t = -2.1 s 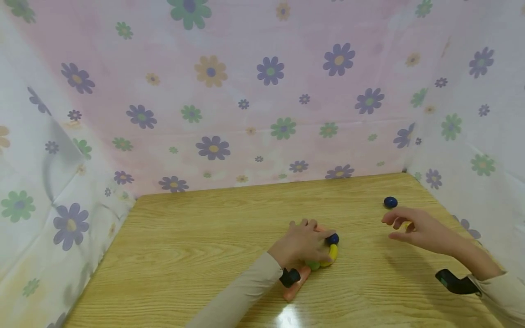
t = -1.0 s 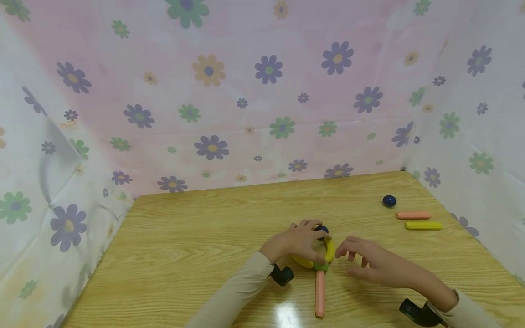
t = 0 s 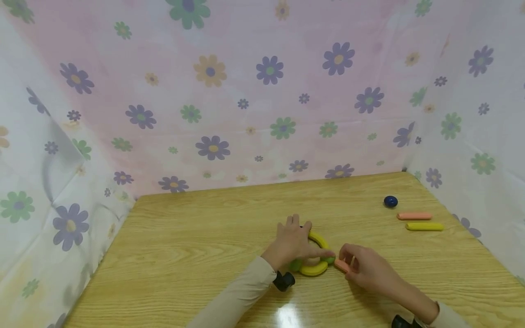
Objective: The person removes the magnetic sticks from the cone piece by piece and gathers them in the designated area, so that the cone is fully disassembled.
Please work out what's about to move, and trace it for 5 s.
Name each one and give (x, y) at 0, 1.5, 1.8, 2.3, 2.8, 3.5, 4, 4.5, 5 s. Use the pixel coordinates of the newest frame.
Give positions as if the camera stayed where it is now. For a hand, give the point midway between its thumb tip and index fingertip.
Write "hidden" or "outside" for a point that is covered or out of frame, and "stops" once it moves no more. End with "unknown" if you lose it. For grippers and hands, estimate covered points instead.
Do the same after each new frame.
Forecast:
straight orange stick: (348, 270) (351, 251) (351, 250) (351, 250) (351, 246) (364, 239) (398, 239) (427, 240) (434, 240)
curved yellow stick: (314, 270) (328, 269) stops
green ball: (295, 265) (306, 278) stops
left hand: (328, 241) (340, 260) stops
right hand: (347, 271) (353, 254) (354, 253) (353, 251) (354, 248) (369, 241) (402, 239) (427, 240) (439, 239)

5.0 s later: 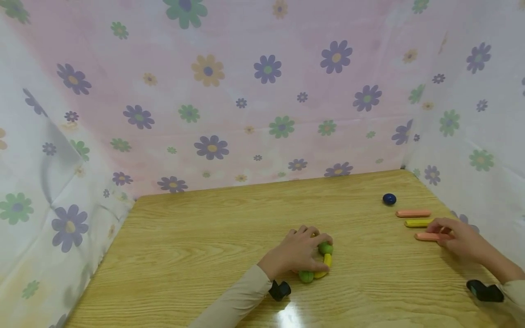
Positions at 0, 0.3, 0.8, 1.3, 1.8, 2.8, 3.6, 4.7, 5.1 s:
curved yellow stick: (326, 267) (326, 266) (325, 263) (331, 254) (340, 244) (346, 238) (377, 245) (386, 260) (386, 260)
green ball: (306, 276) (308, 277) (310, 276) (329, 275) (353, 261) (359, 259) (371, 260) (369, 263) (368, 264)
curved orange stick: hidden hidden hidden (308, 277) (342, 278) (348, 276) (355, 271) stops
dark blue ball: hidden hidden hidden hidden (319, 272) (326, 270) (336, 262) hidden hidden
curved yellow stick: hidden hidden hidden hidden (312, 261) (316, 260) (320, 235) (313, 239) (313, 239)
green ball: (326, 248) (326, 247) (321, 244) (318, 240) (321, 237) (320, 236) (326, 227) (317, 226) (317, 226)
left hand: (338, 257) (338, 256) (334, 251) (327, 242) (329, 238) (330, 239) (356, 267) (370, 269) (372, 268)
right hand: (438, 237) (438, 236) (424, 232) (397, 233) (362, 238) (348, 238) (377, 238) (387, 263) (390, 263)

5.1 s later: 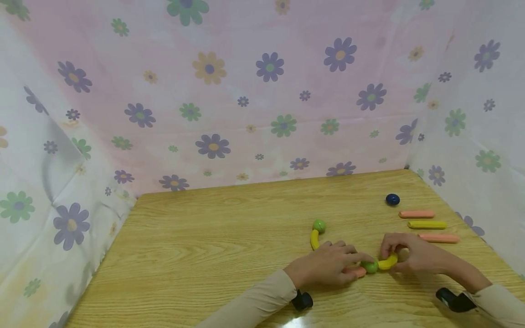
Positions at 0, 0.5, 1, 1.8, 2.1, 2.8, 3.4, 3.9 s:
curved yellow stick: (389, 262) (390, 260) (392, 247) (381, 220) stops
left hand: (374, 270) (374, 268) (374, 268) (374, 269) (374, 269) (374, 269) (360, 267) (348, 272)
right hand: (393, 265) (392, 264) (394, 249) (384, 223) (383, 220) (385, 220) (378, 233) (372, 266)

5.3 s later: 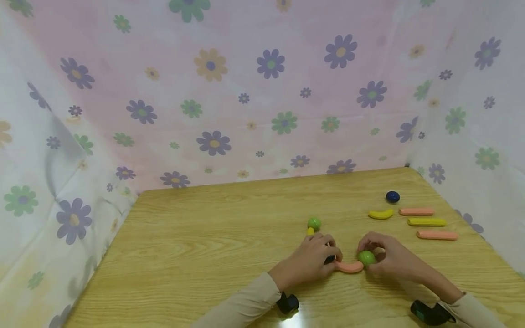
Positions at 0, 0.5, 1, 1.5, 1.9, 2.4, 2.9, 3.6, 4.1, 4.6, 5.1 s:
green ball: (367, 259) (368, 253) (371, 247) (375, 228) (375, 211) (371, 198) stops
curved orange stick: (349, 268) (350, 266) (349, 266) (348, 267) (349, 267) (349, 267) (348, 266) (349, 266) (349, 267) (341, 266) (343, 259)
curved yellow stick: (310, 232) (310, 233) (309, 232) (310, 233) (309, 233) (310, 233) (310, 233) (309, 232) (309, 232) (308, 229) (310, 243)
green ball: (314, 223) (314, 224) (313, 223) (313, 224) (313, 224) (314, 224) (314, 224) (314, 224) (314, 223) (312, 222) (302, 226)
left hand: (347, 267) (347, 266) (347, 265) (347, 266) (347, 267) (347, 267) (347, 267) (347, 267) (345, 266) (335, 260) (339, 256)
right hand: (367, 261) (370, 256) (372, 247) (376, 229) (376, 211) (372, 200) (371, 199) (371, 198) (373, 200) (365, 228) (356, 260)

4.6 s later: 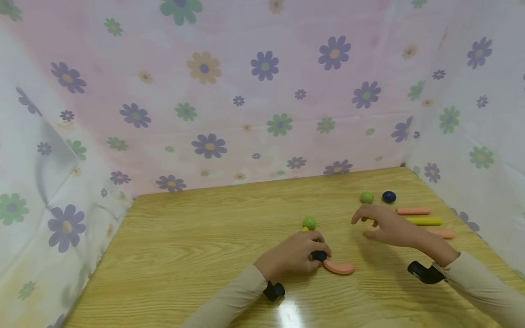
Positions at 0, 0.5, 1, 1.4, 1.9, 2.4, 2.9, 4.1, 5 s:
curved orange stick: (339, 268) (342, 261) (340, 265) (340, 265) (339, 262) (346, 251) (361, 240) (385, 224) (386, 226)
curved yellow stick: (305, 231) (308, 245) (310, 261) (311, 260) (311, 259) (310, 259) (309, 259) hidden (311, 264)
green ball: (309, 223) (299, 227) (291, 237) (290, 238) (289, 239) (288, 238) (287, 238) (287, 238) hidden
right hand: (362, 229) (353, 261) (347, 265) (343, 267) (342, 266) (348, 254) (360, 242) (383, 225) (379, 224)

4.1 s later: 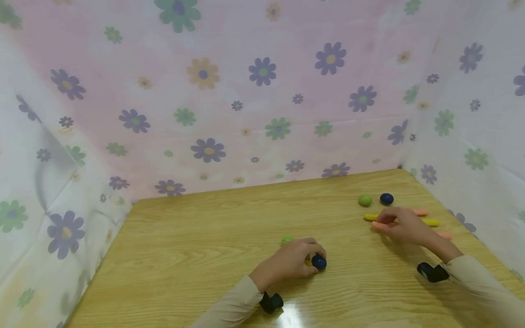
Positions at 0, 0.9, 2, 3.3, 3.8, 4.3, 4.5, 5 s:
dark blue ball: (319, 261) (321, 262) (322, 258) (331, 254) (360, 234) (388, 226) (399, 220) (416, 204)
green ball: (286, 241) hidden (292, 257) (288, 255) stops
left hand: (328, 266) (324, 258) (308, 266) stops
right hand: (381, 227) (376, 226) (326, 260) (333, 258) (362, 238) (389, 228) (398, 222) (415, 204)

